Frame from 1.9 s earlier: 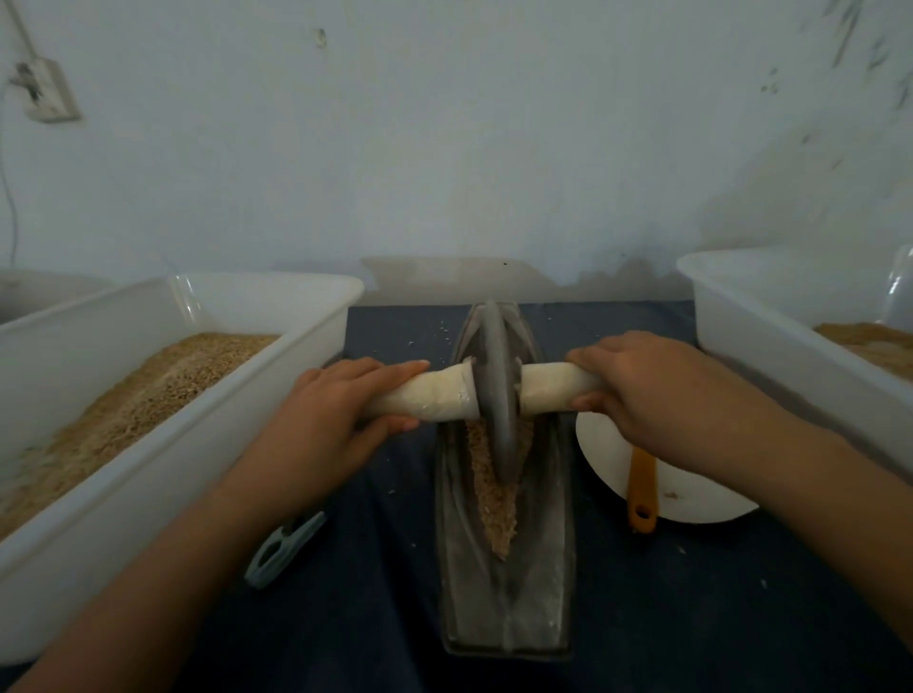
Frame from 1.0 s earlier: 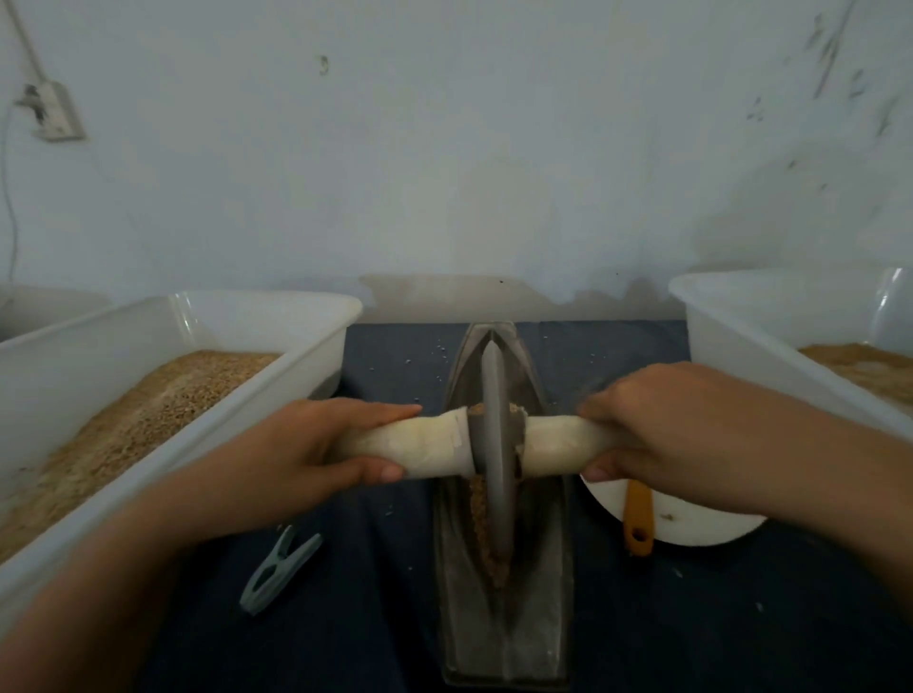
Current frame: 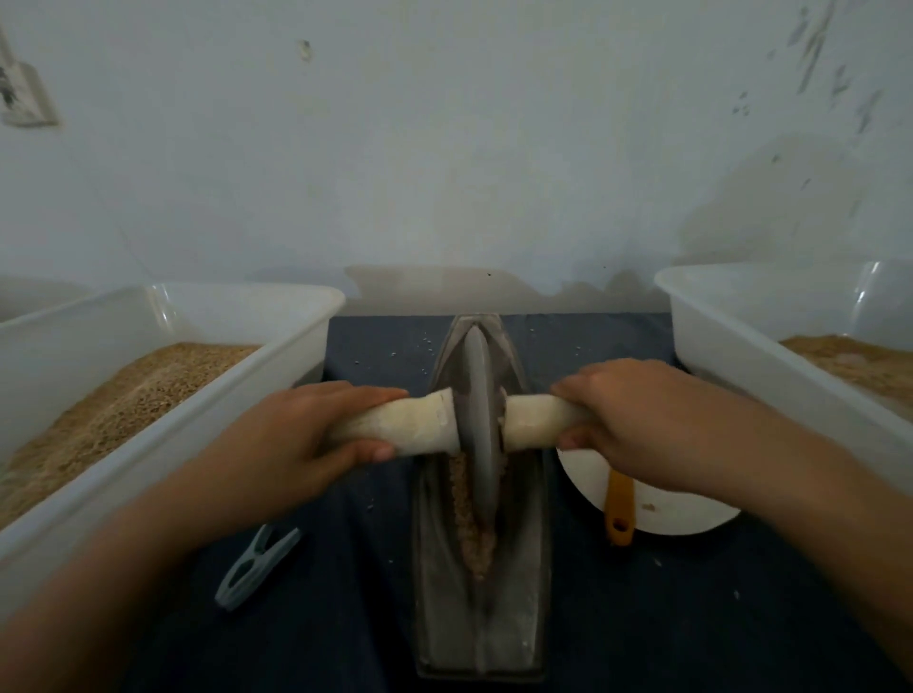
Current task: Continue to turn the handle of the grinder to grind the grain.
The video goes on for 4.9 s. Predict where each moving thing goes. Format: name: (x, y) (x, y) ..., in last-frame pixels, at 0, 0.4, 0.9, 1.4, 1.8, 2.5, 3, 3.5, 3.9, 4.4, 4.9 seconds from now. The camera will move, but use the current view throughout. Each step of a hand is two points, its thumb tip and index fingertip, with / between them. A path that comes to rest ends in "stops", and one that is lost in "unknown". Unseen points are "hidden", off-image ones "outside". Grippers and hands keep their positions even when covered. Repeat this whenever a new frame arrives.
metal grinding wheel with white handles: (481, 421) (479, 433) (472, 393) (475, 429) (478, 423) (479, 422) (474, 392) (464, 444) (475, 414) (478, 395) (474, 442)
left hand: (411, 458)/(419, 386) (385, 464)/(416, 393) (398, 428)/(408, 359) (397, 453)/(420, 391) (393, 454)/(416, 386) (403, 450)/(422, 392) (394, 429)/(406, 372) (379, 473)/(415, 429) (395, 445)/(418, 387) (396, 431)/(410, 368) (385, 468)/(421, 411)
right hand: (537, 424)/(535, 400) (537, 443)/(546, 420) (528, 390)/(516, 341) (536, 434)/(541, 418) (535, 432)/(540, 415) (539, 435)/(543, 414) (531, 396)/(520, 356) (536, 446)/(553, 434) (533, 420)/(538, 402) (531, 398)/(522, 362) (542, 455)/(563, 444)

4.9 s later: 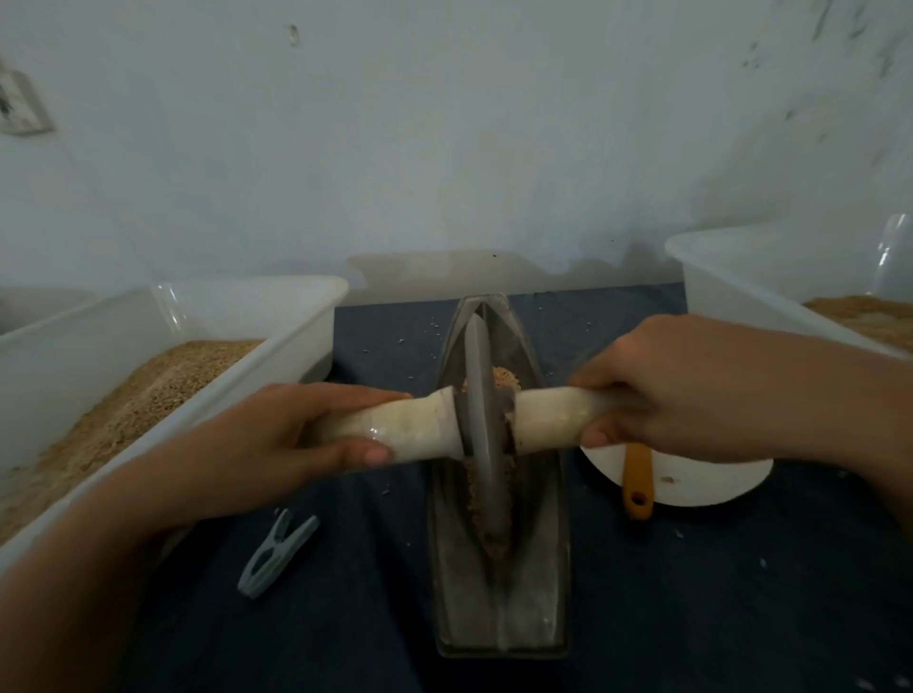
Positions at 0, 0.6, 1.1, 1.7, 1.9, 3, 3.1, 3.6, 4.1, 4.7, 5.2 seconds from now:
metal grinding wheel with white handles: (485, 421) (482, 428) (487, 390) (489, 379) (481, 415) (484, 376) (489, 376) (481, 399) (483, 432) (485, 409) (487, 377)
left hand: (396, 452)/(429, 393) (380, 466)/(424, 396) (409, 430)/(427, 364) (410, 414)/(423, 354) (392, 453)/(427, 403) (404, 414)/(416, 354) (407, 414)/(418, 351) (404, 434)/(429, 373) (386, 463)/(423, 397) (396, 446)/(427, 391) (409, 420)/(420, 352)
right hand: (556, 431)/(577, 419) (556, 447)/(586, 431) (543, 393)/(541, 370) (544, 380)/(534, 347) (548, 417)/(552, 402) (541, 375)/(528, 337) (540, 375)/(530, 338) (539, 394)/(540, 374) (551, 443)/(569, 413) (546, 404)/(544, 386) (535, 371)/(523, 327)

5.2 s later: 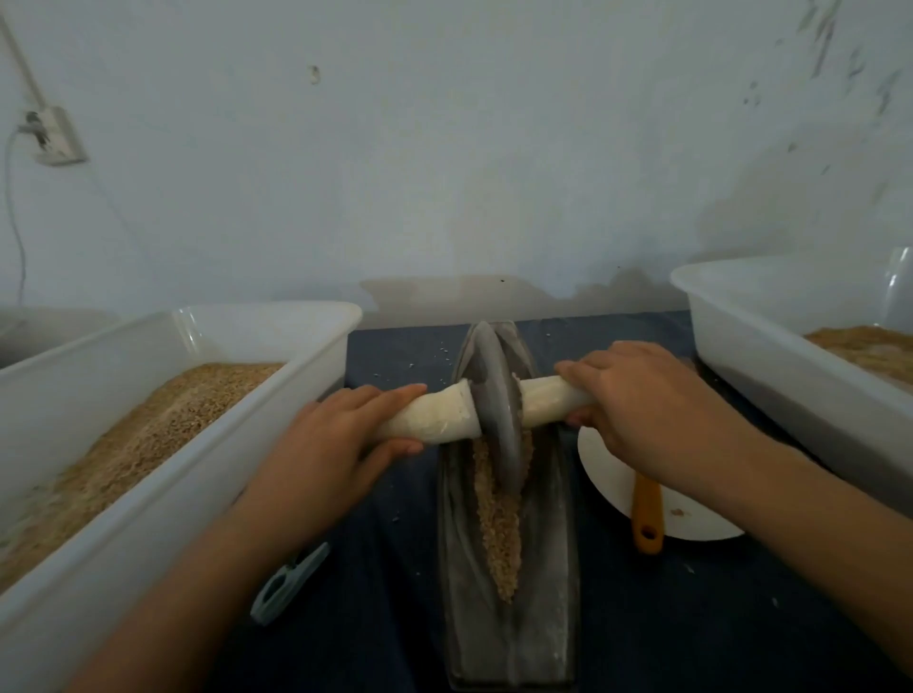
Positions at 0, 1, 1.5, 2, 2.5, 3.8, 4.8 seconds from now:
metal grinding wheel with white handles: (496, 406) (491, 457) (496, 413) (488, 417) (498, 463) (491, 461) (490, 428)
left hand: (420, 447)/(431, 380) (398, 492)/(430, 436) (420, 447)/(435, 388) (414, 455)/(434, 399) (390, 498)/(432, 428) (393, 498)/(433, 433) (421, 463)/(442, 411)
right hand: (544, 400)/(532, 357) (555, 457)/(560, 434) (546, 411)/(539, 381) (538, 407)/(529, 374) (571, 482)/(593, 455) (562, 453)/(553, 433) (543, 420)/(542, 394)

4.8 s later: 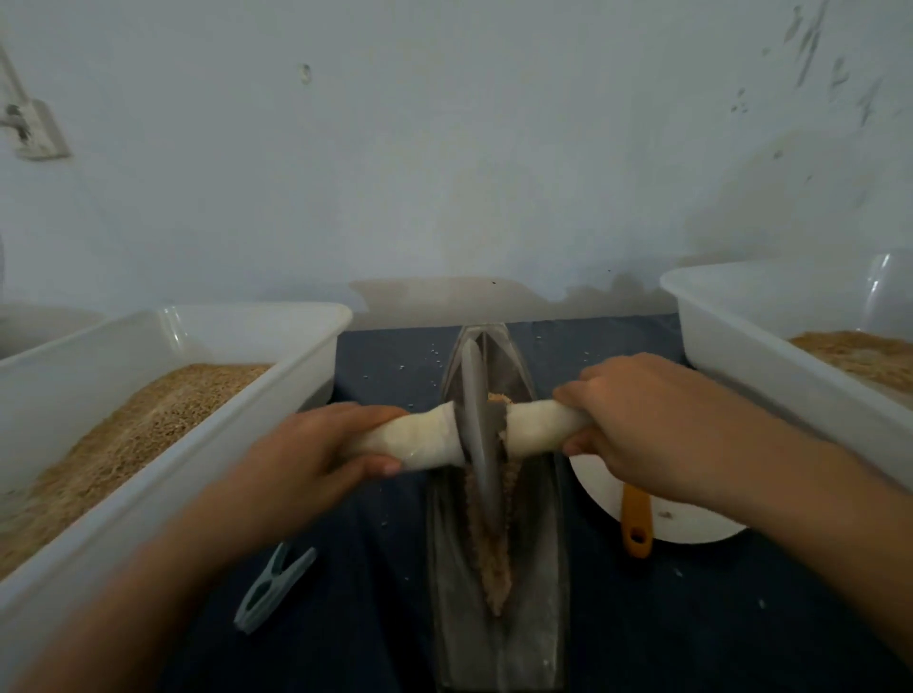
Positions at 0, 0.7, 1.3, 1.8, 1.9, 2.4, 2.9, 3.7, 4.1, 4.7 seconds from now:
metal grinding wheel with white handles: (481, 432) (480, 428) (480, 446) (482, 465) (482, 468) (480, 443) (485, 411) (487, 416) (483, 452) (484, 471)
left hand: (411, 467)/(432, 414) (403, 459)/(427, 405) (398, 477)/(426, 427) (385, 502)/(422, 440) (378, 505)/(422, 440) (404, 478)/(427, 428) (412, 446)/(426, 384) (409, 453)/(426, 389) (401, 480)/(430, 429) (375, 507)/(421, 438)
right hand: (534, 424)/(532, 397) (538, 418)/(529, 392) (542, 438)/(537, 414) (548, 459)/(545, 439) (548, 467)/(547, 441) (542, 434)/(533, 413) (538, 400)/(522, 361) (537, 411)/(525, 377) (545, 445)/(543, 423) (548, 476)/(552, 444)

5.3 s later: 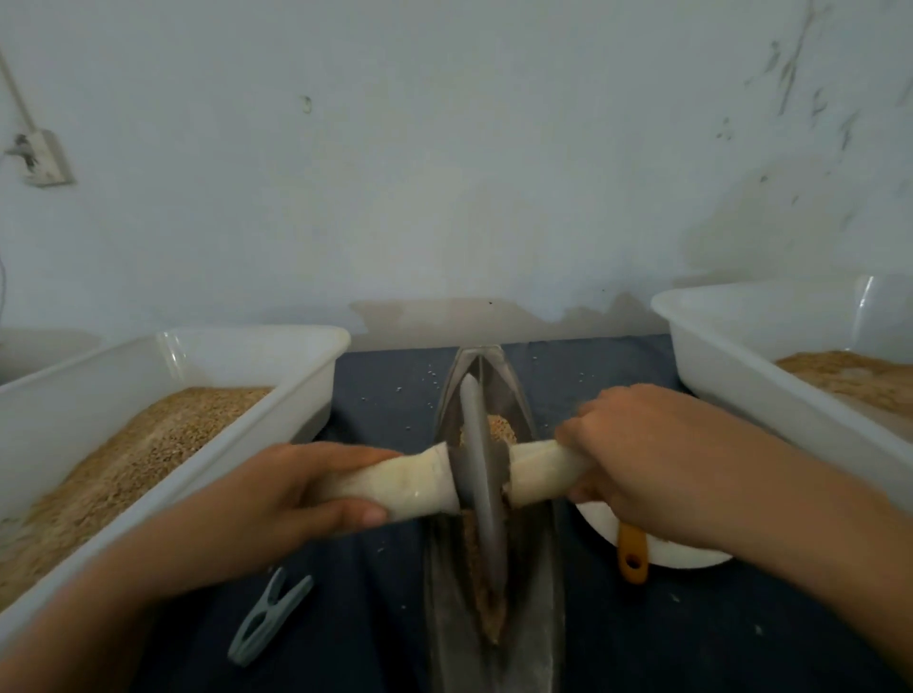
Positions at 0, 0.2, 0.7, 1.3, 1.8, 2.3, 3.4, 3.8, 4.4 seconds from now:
metal grinding wheel with white handles: (481, 476) (479, 495) (481, 459) (482, 435) (475, 444) (478, 492) (483, 456) (476, 460) (475, 489)
left hand: (397, 508)/(427, 454) (370, 536)/(416, 463) (401, 500)/(426, 435) (406, 473)/(419, 406) (404, 480)/(423, 425) (376, 532)/(417, 468) (400, 495)/(426, 434) (397, 499)/(422, 445) (377, 531)/(416, 484)
right hand: (542, 466)/(539, 447) (549, 502)/(557, 475) (534, 452)/(527, 428) (530, 430)/(518, 392) (532, 433)/(518, 402) (547, 501)/(553, 472) (536, 453)/(533, 434) (531, 447)/(522, 423) (541, 497)/(554, 479)

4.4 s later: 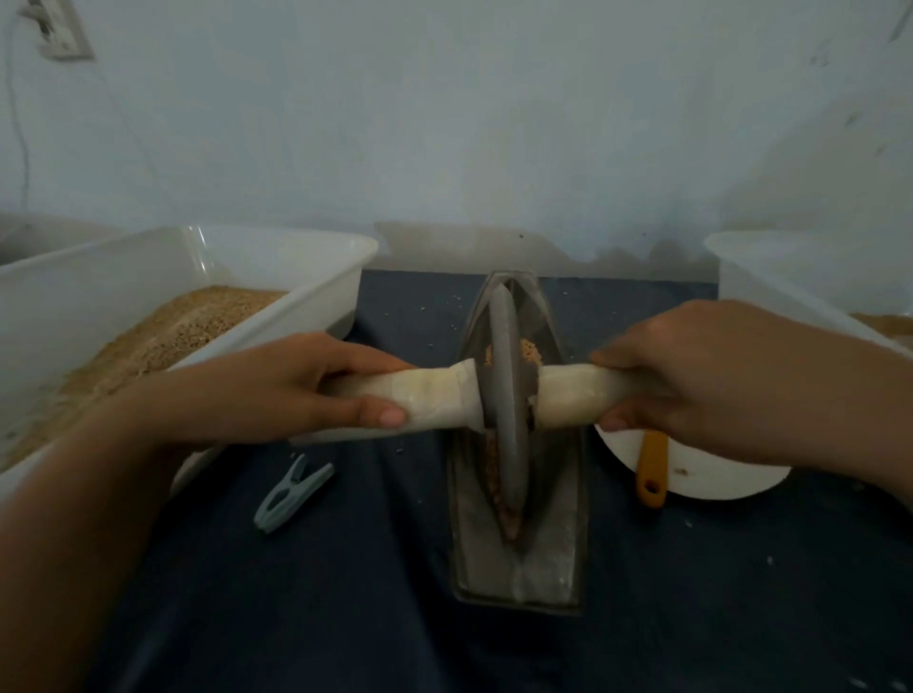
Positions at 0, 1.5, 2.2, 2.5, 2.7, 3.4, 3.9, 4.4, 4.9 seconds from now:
metal grinding wheel with white handles: (506, 396) (511, 366) (512, 354) (510, 387) (508, 394) (507, 391) (509, 395) (516, 356) (503, 371)
left hand: (406, 421)/(445, 386) (431, 390)/(451, 341) (431, 380)/(443, 329) (420, 417)/(446, 380) (405, 417)/(445, 382) (417, 415)/(447, 380) (420, 414)/(451, 381) (434, 386)/(450, 325) (430, 399)/(453, 358)
right hand: (573, 411)/(588, 396) (568, 377)/(562, 352) (571, 358)/(556, 320) (579, 403)/(576, 385) (574, 408)/(577, 388) (571, 401)/(574, 381) (569, 403)/(577, 385) (567, 358)/(553, 324) (562, 367)/(545, 330)

